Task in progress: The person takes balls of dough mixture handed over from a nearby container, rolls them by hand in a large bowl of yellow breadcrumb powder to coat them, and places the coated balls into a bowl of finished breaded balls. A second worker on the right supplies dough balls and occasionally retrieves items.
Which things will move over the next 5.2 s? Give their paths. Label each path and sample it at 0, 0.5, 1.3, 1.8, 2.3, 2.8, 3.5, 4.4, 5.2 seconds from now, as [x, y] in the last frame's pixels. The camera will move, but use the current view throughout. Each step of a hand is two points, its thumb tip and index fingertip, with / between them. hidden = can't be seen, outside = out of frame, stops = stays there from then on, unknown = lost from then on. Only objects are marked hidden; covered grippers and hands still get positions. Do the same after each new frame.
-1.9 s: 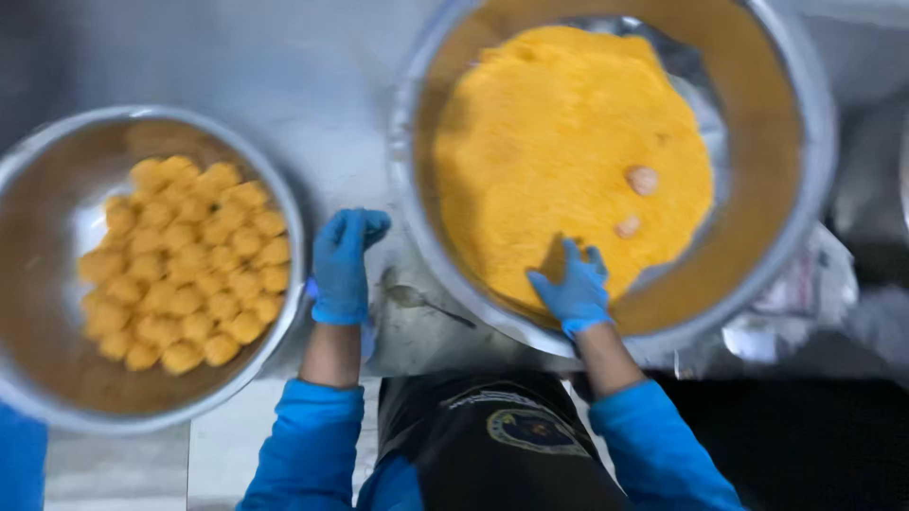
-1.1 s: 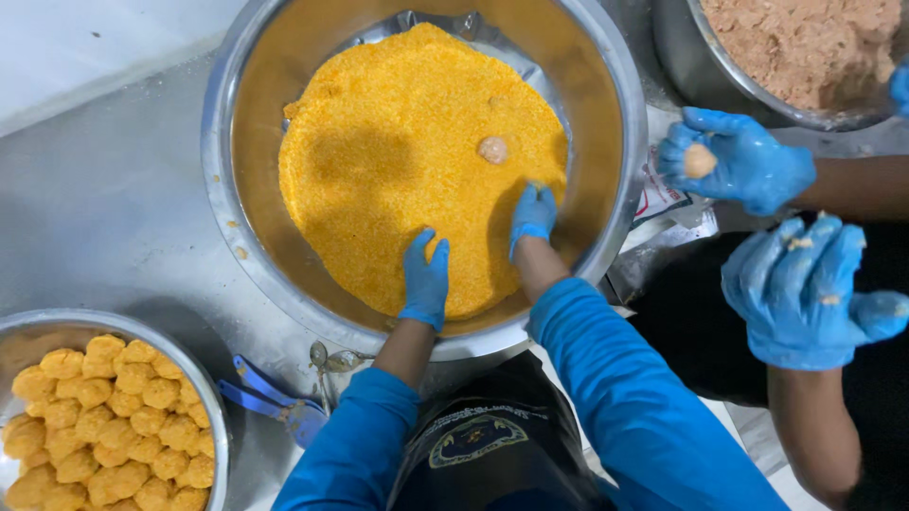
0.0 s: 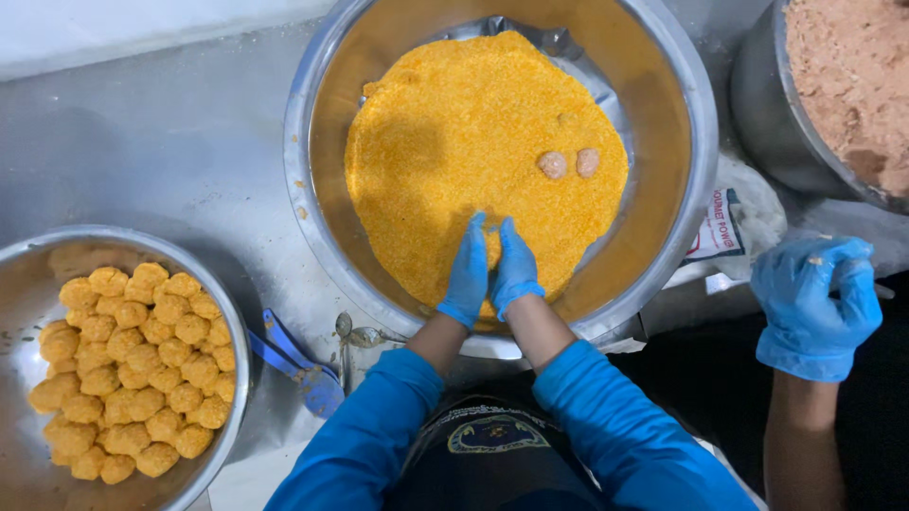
breaded dough ball: [491, 247] [487, 263] [467, 265] hidden hidden hidden [92, 327] hidden hidden
breaded dough ball: [552, 165] [552, 165] [552, 165] [552, 165] [552, 165] [552, 165] [552, 165] [552, 165] [535, 205]
left hand: [476, 232]/[484, 217] [471, 229]/[491, 239] [445, 227]/[477, 230] [448, 228]/[481, 227] [461, 230]/[483, 224] [470, 218]/[493, 219] [22, 329]/[39, 316] [478, 248]/[452, 221] [462, 242]/[428, 219]
right hand: [509, 222]/[488, 222] [514, 236]/[484, 236] [484, 232]/[468, 245] [482, 229]/[471, 240] [486, 235]/[477, 239] [492, 225]/[485, 238] [500, 244]/[493, 249] [571, 190]/[589, 192] [544, 134]/[551, 133]

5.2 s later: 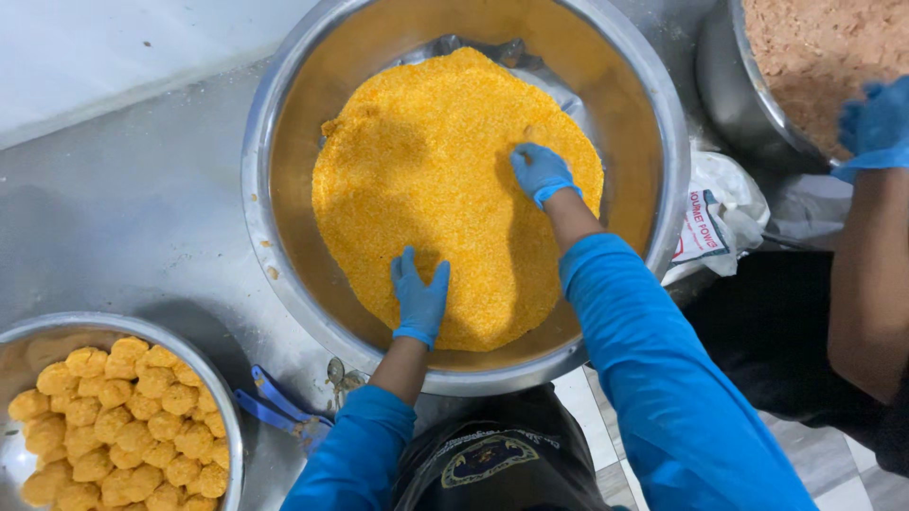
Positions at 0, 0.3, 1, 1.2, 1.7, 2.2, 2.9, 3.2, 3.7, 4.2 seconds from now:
breaded dough ball: [512, 222] [508, 236] [487, 278] [481, 290] [465, 294] [462, 293] [473, 296] [472, 296] [469, 297] [489, 296]
left hand: [445, 267]/[407, 248] [438, 260]/[425, 255] [464, 262]/[468, 263] [472, 259]/[481, 263] [443, 256]/[471, 260] [439, 260]/[467, 256] [439, 270]/[470, 269] [437, 258]/[471, 252] [452, 258]/[482, 261] [474, 275]/[466, 246]
right hand: [512, 151]/[520, 146] [478, 190]/[495, 201] [499, 284]/[500, 255] [482, 310]/[483, 266] [490, 265]/[489, 251] [476, 276]/[465, 267] [501, 260]/[475, 263] [470, 288]/[462, 284] [497, 283]/[479, 279] [522, 262]/[491, 261]

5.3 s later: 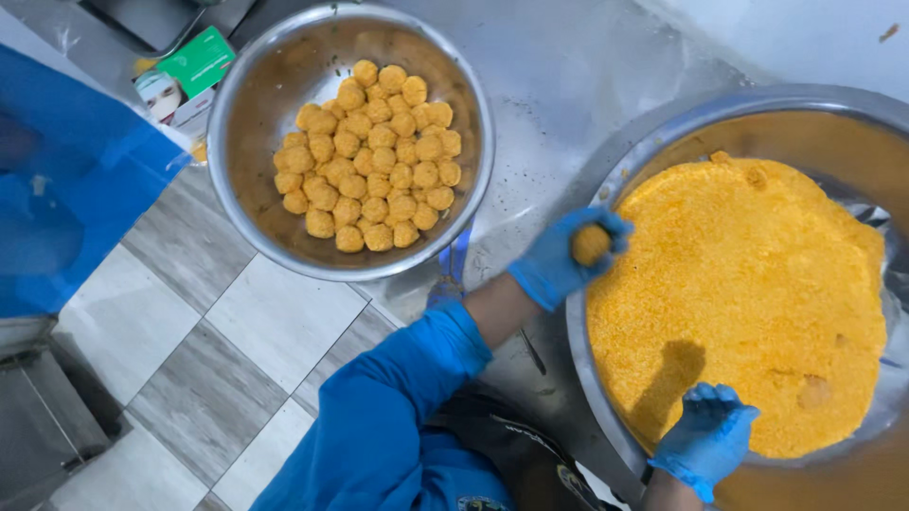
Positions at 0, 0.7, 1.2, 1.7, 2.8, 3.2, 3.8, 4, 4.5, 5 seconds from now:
breaded dough ball: [814, 390] [814, 390] [814, 390] [814, 390] [691, 404] [652, 409] [665, 356] [670, 352] [673, 363] [673, 364]
left hand: [597, 210]/[609, 219] [341, 92]/[365, 84] [670, 339]/[662, 305] [704, 373]/[704, 367] [651, 359]/[647, 348] [658, 372]/[654, 350] [682, 350]/[684, 345] [675, 323]/[686, 338] [687, 336]/[697, 339] [676, 318]/[694, 335]
right hand: [759, 415]/[721, 397] [701, 378]/[682, 372] [693, 360]/[724, 396] [744, 393]/[730, 375] [669, 389]/[691, 372] [660, 384]/[674, 391] [697, 371]/[669, 341] [704, 347]/[685, 333] [696, 358]/[663, 338] [714, 370]/[686, 347]

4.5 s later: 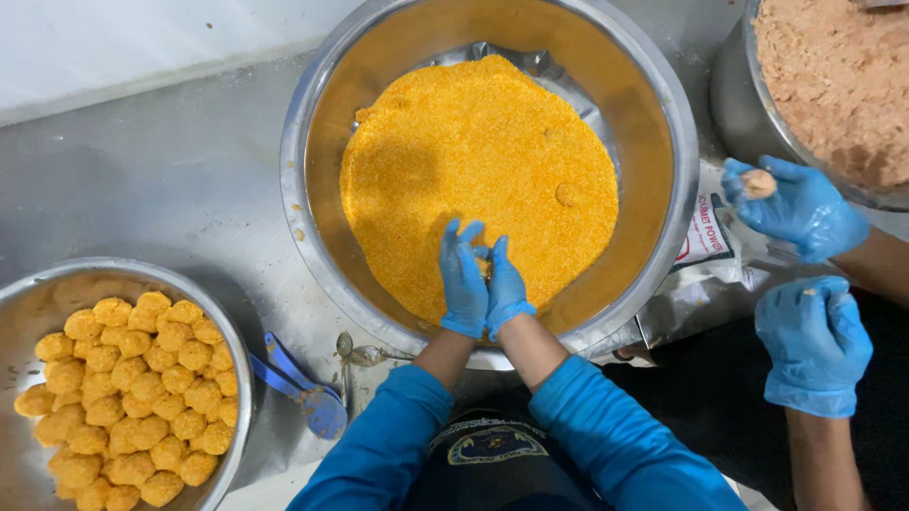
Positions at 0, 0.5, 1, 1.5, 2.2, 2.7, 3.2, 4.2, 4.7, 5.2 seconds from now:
breaded dough ball: [483, 265] [481, 267] [482, 270] [488, 273] [484, 273] [485, 278] [494, 283] [484, 276] [265, 297] hidden
left hand: [461, 246]/[476, 235] [447, 242]/[474, 235] [450, 239]/[479, 234] [448, 242]/[477, 231] [458, 242]/[492, 235] [466, 242]/[494, 242] [474, 242]/[496, 236] [452, 251]/[470, 233] [243, 280]/[246, 265] [29, 438]/[60, 390]
right hand: [501, 239]/[472, 251] [512, 235]/[483, 244] [507, 235]/[483, 248] [511, 235]/[487, 250] [496, 275]/[484, 264] [507, 266]/[493, 258] [525, 249]/[513, 241] [512, 236]/[483, 252] [535, 259]/[522, 268] [520, 252]/[509, 256]

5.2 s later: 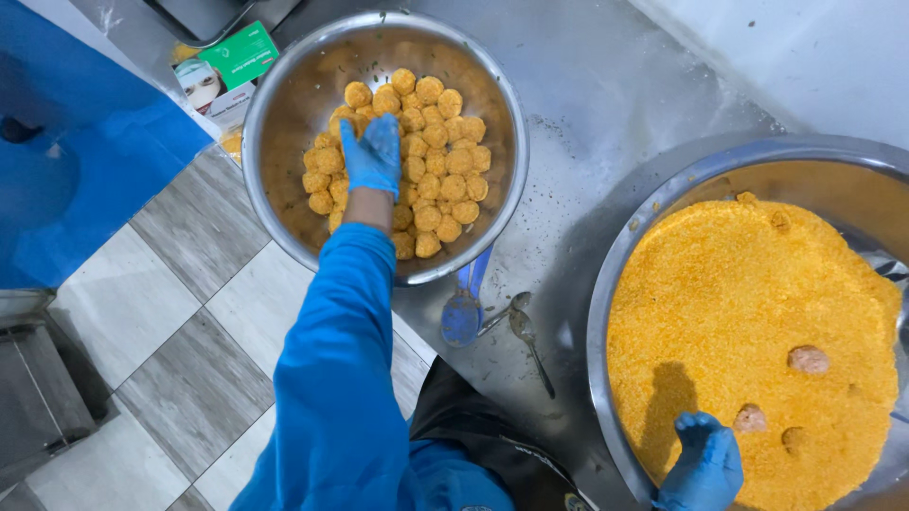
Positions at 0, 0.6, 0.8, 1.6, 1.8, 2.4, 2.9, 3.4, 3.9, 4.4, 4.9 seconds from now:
breaded dough ball: [750, 419] [750, 419] [750, 419] hidden hidden [659, 385] hidden hidden hidden hidden [668, 399]
left hand: [338, 111]/[377, 107] [681, 402]/[681, 377] [667, 410]/[669, 380] [654, 392]/[655, 386] [652, 394]/[651, 390] [675, 348]/[683, 374] [712, 406]/[722, 388] [701, 381]/[706, 384] [687, 360]/[702, 384] [686, 366]/[696, 371] [688, 359]/[693, 393]
right hand: [716, 427]/[698, 414] [652, 393]/[690, 402] [661, 388]/[690, 404] [793, 437]/[841, 426] [751, 430]/[788, 413] [712, 411]/[717, 399] [729, 412]/[700, 389] [704, 406]/[682, 380] [704, 413]/[678, 387] [709, 423]/[682, 390] [806, 483]/[775, 455]

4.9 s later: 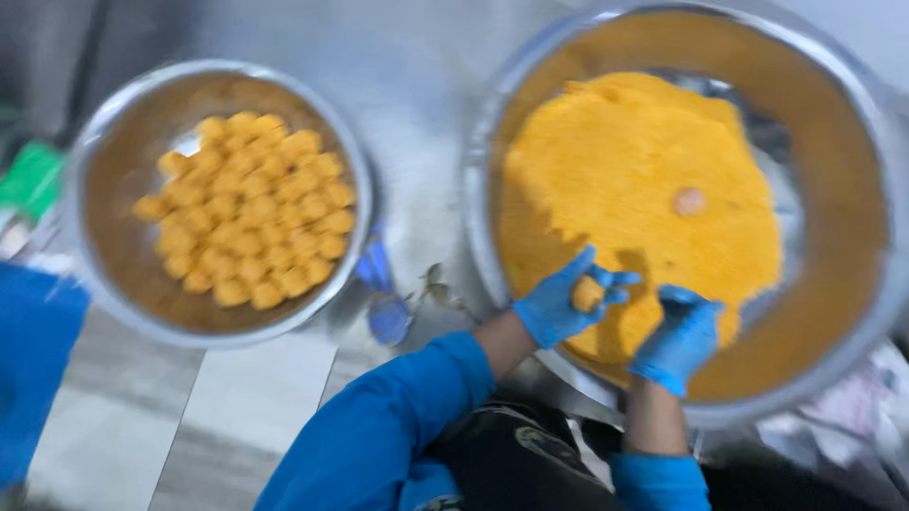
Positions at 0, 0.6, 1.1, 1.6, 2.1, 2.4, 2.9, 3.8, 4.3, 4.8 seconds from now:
breaded dough ball: [587, 294] [211, 225] hidden hidden hidden hidden hidden hidden hidden hidden
left hand: [586, 253]/[601, 278] [174, 207]/[195, 197] [244, 177]/[272, 168] [573, 289]/[569, 266] [606, 253]/[607, 262] [603, 238]/[611, 248] [587, 250]/[600, 260] [602, 258]/[607, 272] [581, 235]/[605, 270] [589, 242]/[601, 269]
right hand: [717, 305]/[687, 294] [680, 289]/[651, 290] [658, 286]/[643, 287] [671, 248]/[688, 249] [631, 266]/[634, 251] [615, 289]/[638, 262] [613, 277]/[608, 266] [636, 286]/[609, 271] [639, 285]/[627, 271] [641, 289]/[631, 275]

